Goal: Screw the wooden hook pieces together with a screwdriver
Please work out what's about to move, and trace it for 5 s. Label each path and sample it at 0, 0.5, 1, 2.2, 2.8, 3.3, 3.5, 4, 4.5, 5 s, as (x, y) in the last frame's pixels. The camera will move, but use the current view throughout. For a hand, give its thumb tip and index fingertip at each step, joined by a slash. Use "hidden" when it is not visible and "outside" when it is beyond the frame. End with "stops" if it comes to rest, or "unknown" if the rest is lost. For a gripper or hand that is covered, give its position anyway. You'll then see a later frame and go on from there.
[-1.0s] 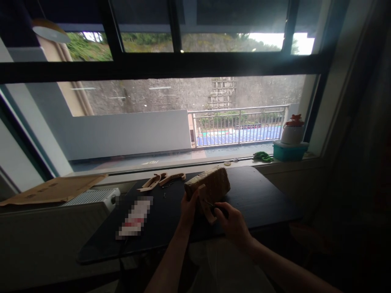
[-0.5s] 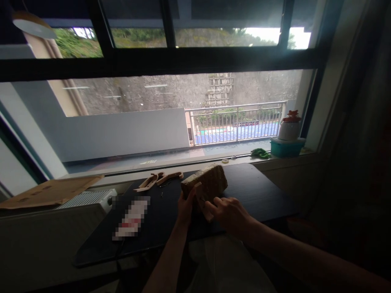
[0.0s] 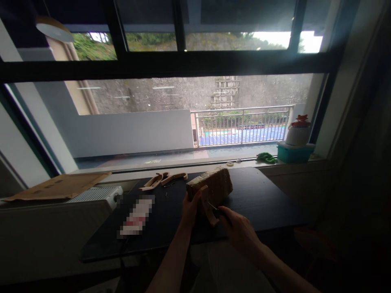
dark-handled screwdriver: (220, 214) (224, 224) (243, 204) (232, 206) (216, 206) (216, 204) (216, 205) (219, 209) (219, 208) (223, 206)
left hand: (197, 191)/(197, 188) (198, 190)/(198, 187) (196, 190)/(197, 187) (196, 190)/(197, 187) (196, 190)/(197, 187) (206, 198)/(202, 190) stops
right hand: (223, 217)/(219, 208) (226, 224)/(221, 224) (236, 207)/(232, 214) (227, 206)/(225, 210) (218, 207)/(212, 206) (214, 204)/(215, 208) (216, 208)/(213, 210) (216, 207)/(211, 205) (214, 207)/(213, 210) (223, 207)/(218, 203)

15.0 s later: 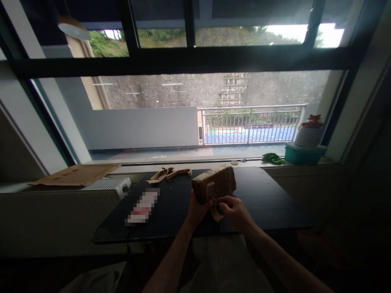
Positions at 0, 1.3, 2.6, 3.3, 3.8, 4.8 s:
right hand: (221, 202)/(216, 202) (216, 207)/(212, 206) (227, 214)/(224, 208) (226, 214)/(222, 206) (228, 213)/(225, 207) (223, 208)/(220, 205)

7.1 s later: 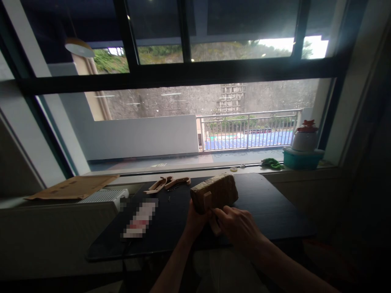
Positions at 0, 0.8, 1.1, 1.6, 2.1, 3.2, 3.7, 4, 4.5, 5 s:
right hand: (221, 219)/(214, 216) (226, 218)/(218, 216) (223, 216)/(220, 216) (220, 217)/(217, 214) (225, 220)/(217, 213) (223, 212)/(221, 211) (216, 218)/(211, 218) (221, 207)/(219, 209) (221, 214)/(217, 214) (224, 218)/(216, 215)

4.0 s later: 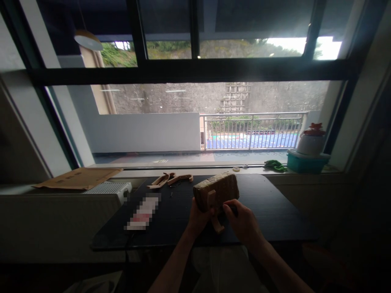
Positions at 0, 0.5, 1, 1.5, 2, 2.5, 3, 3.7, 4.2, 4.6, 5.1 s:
wooden hook piece: (214, 212) (214, 210) (213, 211) (213, 211) (213, 210) (214, 211) (214, 211) (214, 210) (213, 209) (209, 205) (208, 202)
left hand: (207, 199)/(207, 195) (207, 199)/(207, 196) (208, 200)/(207, 196) (207, 200)/(207, 196) (207, 201)/(207, 196) (207, 201)/(207, 196) (208, 200)/(207, 196) (207, 199)/(206, 195) (206, 199)/(206, 195) (209, 202)/(199, 190) (202, 197)/(200, 189)
right hand: (225, 205)/(223, 206) (224, 212)/(220, 212) (227, 216)/(219, 213) (227, 214)/(223, 208) (225, 213)/(222, 211) (232, 219)/(223, 213) (227, 219)/(223, 212) (228, 214)/(222, 208) (224, 211)/(221, 214) (232, 206)/(228, 205) (232, 211)/(226, 209)

